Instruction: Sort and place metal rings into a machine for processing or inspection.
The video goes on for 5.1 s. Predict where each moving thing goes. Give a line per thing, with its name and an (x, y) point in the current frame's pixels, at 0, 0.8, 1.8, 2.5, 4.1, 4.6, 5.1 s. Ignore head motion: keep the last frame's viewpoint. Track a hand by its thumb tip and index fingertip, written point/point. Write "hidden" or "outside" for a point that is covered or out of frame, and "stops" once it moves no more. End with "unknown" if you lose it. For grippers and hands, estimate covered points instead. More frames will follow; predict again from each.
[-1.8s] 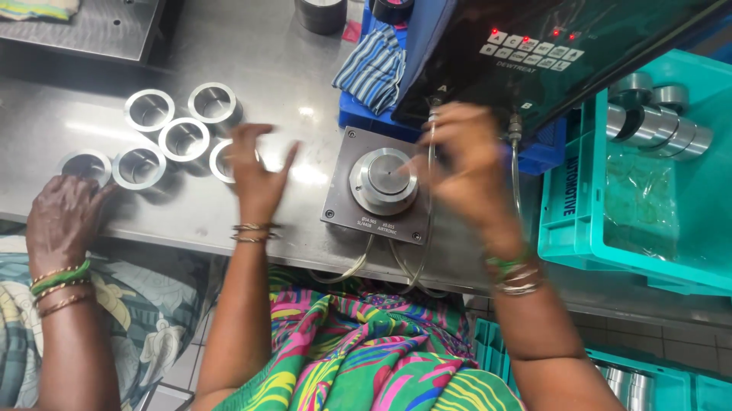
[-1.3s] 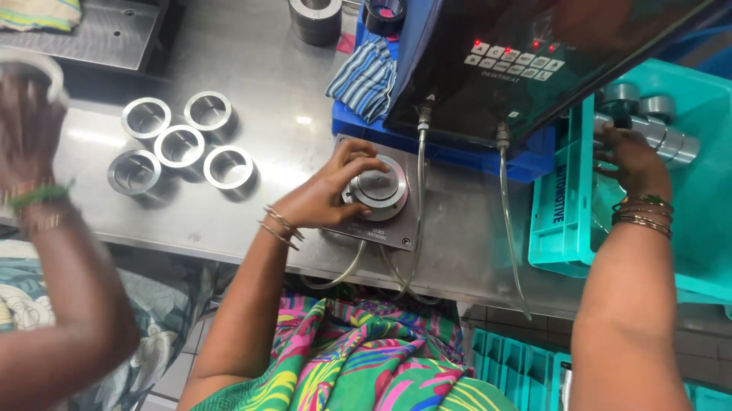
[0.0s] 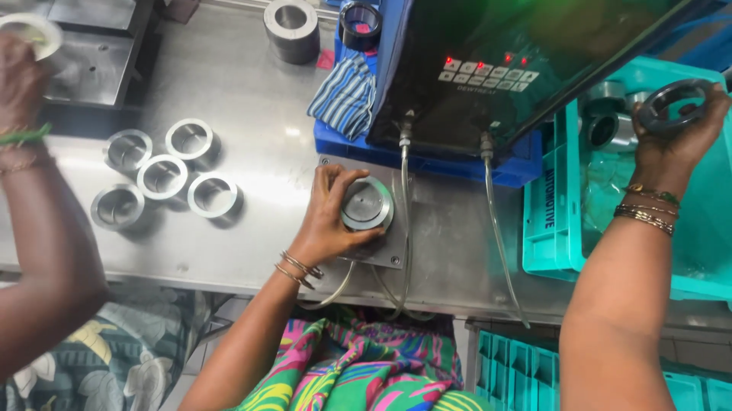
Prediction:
shiny metal ring: (366, 204) (313, 211) (217, 229) (188, 229) stops
shiny metal ring: (675, 108) (384, 204) (361, 211) (363, 219) (262, 201) (226, 179) (226, 179)
shiny metal ring: hidden hidden (604, 123) hidden (365, 211) stops
shiny metal ring: hidden hidden hidden hidden hidden (592, 136) (613, 146)
left hand: (378, 234)/(362, 172) (355, 213)/(324, 158) (296, 206)/(259, 179) (377, 262)/(356, 195) (291, 211)/(257, 187) (295, 199)/(267, 173) (363, 252)/(345, 190)
right hand: (723, 89)/(700, 99) (364, 229)/(391, 215) (591, 121)/(605, 116) (575, 134)/(566, 138) (603, 119)/(610, 110) (575, 156)/(598, 142) (590, 154)/(625, 136)

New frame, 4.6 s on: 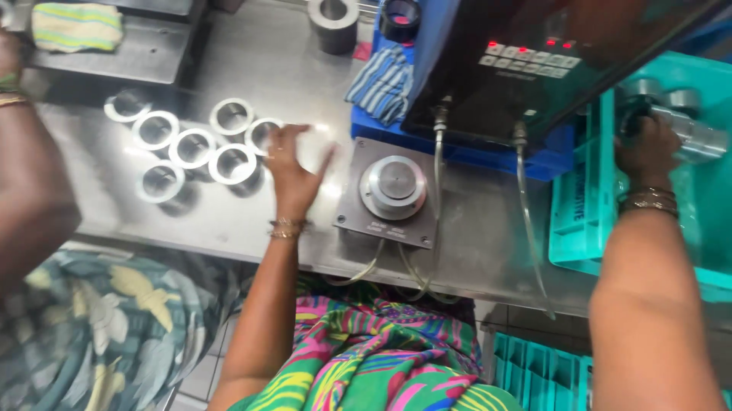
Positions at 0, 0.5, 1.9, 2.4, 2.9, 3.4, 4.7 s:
shiny metal ring: (396, 182) (396, 182) (274, 193) (252, 193) stops
shiny metal ring: (636, 119) (659, 129) (402, 177) (401, 185) (407, 189) (416, 185) (288, 171)
shiny metal ring: hidden hidden hidden hidden (671, 130) (675, 136) (425, 170)
left hand: (339, 160)/(314, 134) (404, 210)/(391, 148) (298, 202)/(279, 168) (370, 203)/(349, 166) (398, 223)/(401, 165) (432, 211)/(422, 157) (313, 176)/(285, 145)
right hand: (616, 140)/(643, 124) (634, 137)/(672, 118) (389, 191)/(410, 175) (605, 98)/(615, 106) (639, 138)/(680, 115) (646, 142)/(685, 123) (410, 187)/(431, 168)

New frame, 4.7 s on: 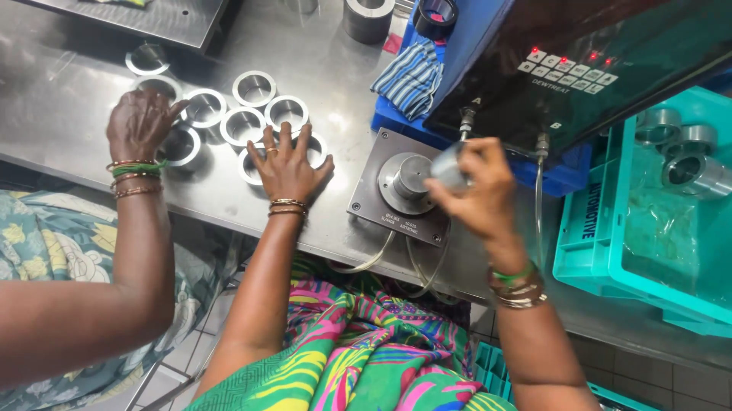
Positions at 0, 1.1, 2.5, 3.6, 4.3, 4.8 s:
shiny metal ring: (307, 152) (243, 141) stops
shiny metal ring: (450, 169) (417, 177) (408, 181) (279, 173) stops
shiny metal ring: (690, 174) hidden (690, 176) (571, 180) (390, 171) (392, 166)
left hand: (329, 160)/(305, 125) (431, 211)/(415, 155) (422, 213)/(424, 152) (306, 181)/(295, 159) (298, 173)/(294, 161) (298, 173)/(294, 160)
right hand: (432, 184)/(456, 167) (623, 125)/(628, 128) (662, 183)/(708, 178) (576, 180)/(584, 164) (374, 187)/(396, 176) (376, 185)/(394, 169)

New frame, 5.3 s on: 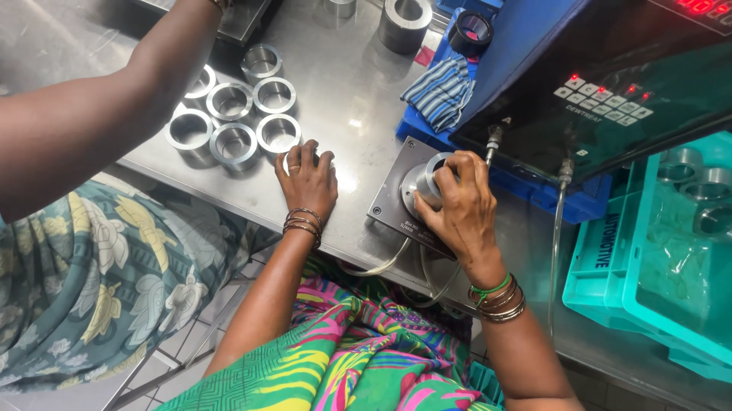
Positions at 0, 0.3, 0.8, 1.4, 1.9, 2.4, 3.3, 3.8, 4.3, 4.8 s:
shiny metal ring: (307, 167) (305, 166) (311, 167) (294, 169) (262, 168) stops
shiny metal ring: (437, 178) (447, 174) (440, 183) (445, 210) (445, 210) (445, 210) (445, 210) (445, 210) (445, 210) (422, 208)
shiny metal ring: (340, 6) (340, 6) (340, 6) (340, 6) (340, 6) (363, 97) (222, 82) (131, 59) (87, 44) (40, 63)
left hand: (331, 171)/(329, 159) (330, 171)/(328, 159) (334, 171)/(332, 160) (315, 173)/(310, 158) (375, 63)/(363, 25) (376, 123)/(361, 111) (243, 79)/(230, 96) (162, 67)/(147, 60) (125, 59)/(95, 53) (424, 229)/(424, 177)
right hand: (416, 194)/(438, 179) (424, 190)/(451, 176) (421, 195)/(443, 189) (611, 191)/(635, 211) (667, 260)/(670, 269) (670, 260)/(668, 267) (659, 247)/(655, 256) unknown

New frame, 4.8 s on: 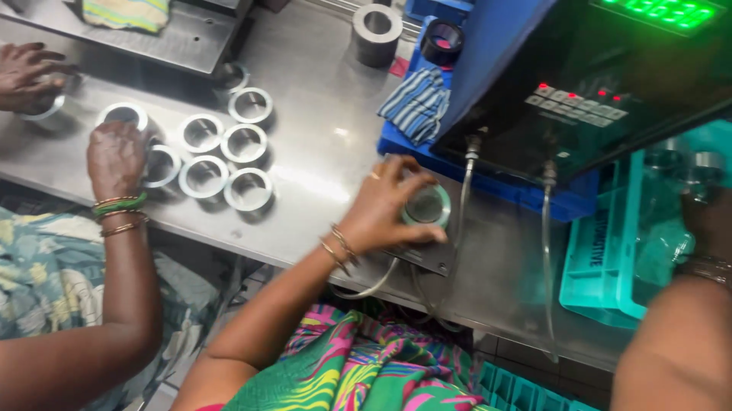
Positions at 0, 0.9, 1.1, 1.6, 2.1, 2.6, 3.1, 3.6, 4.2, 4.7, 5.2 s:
shiny metal ring: (426, 205) (440, 182) (391, 127) (303, 173) (277, 142) (281, 133) stops
shiny metal ring: hidden (715, 190) (718, 196) (711, 227) (707, 194) (437, 191) (456, 190) (474, 172) (462, 176) (465, 187) (397, 149)
shiny metal ring: (666, 158) (666, 158) (666, 158) (666, 158) (666, 158) (666, 158) (666, 158) (666, 158) (676, 138) outside (464, 195)
left hand: (432, 226)/(427, 175) (458, 207)/(461, 151) (421, 157)/(401, 105) (328, 184)/(306, 156) (299, 157)/(283, 147) (365, 171)/(356, 153) (459, 216)/(440, 163) (454, 211)/(448, 154) (444, 205)/(441, 158) (453, 209)/(458, 161) (411, 169)/(389, 123)
right hand: (677, 196)/(694, 199) (680, 191)/(727, 180) (679, 198)/(722, 185) (699, 218)/(702, 219) (700, 197)/(705, 170) (411, 201)/(432, 189) outside (694, 131)/(647, 136) (711, 140)/(685, 133) outside (436, 199)/(461, 186)

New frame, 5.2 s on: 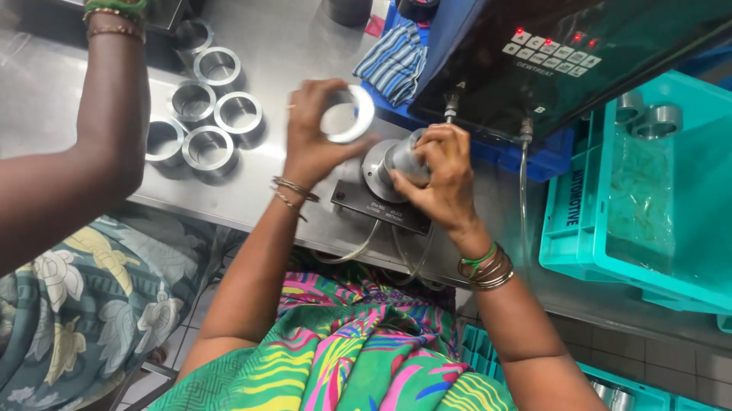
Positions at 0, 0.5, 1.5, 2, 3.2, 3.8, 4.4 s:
shiny metal ring: (345, 113) (277, 149) (266, 137) stops
shiny metal ring: (409, 158) (385, 153) (398, 163) (409, 160) (404, 116) (290, 182) (285, 173)
shiny metal ring: (657, 121) (657, 121) (657, 121) (649, 118) (497, 138) (385, 158) (387, 167)
left hand: (372, 140)/(346, 90) (302, 164)/(276, 132) (423, 168)/(407, 134) (391, 137)/(396, 137) (413, 149)/(394, 89) (312, 197)/(290, 163) (308, 190)/(283, 155)
right hand: (398, 171)/(422, 156) (376, 175)/(393, 159) unknown

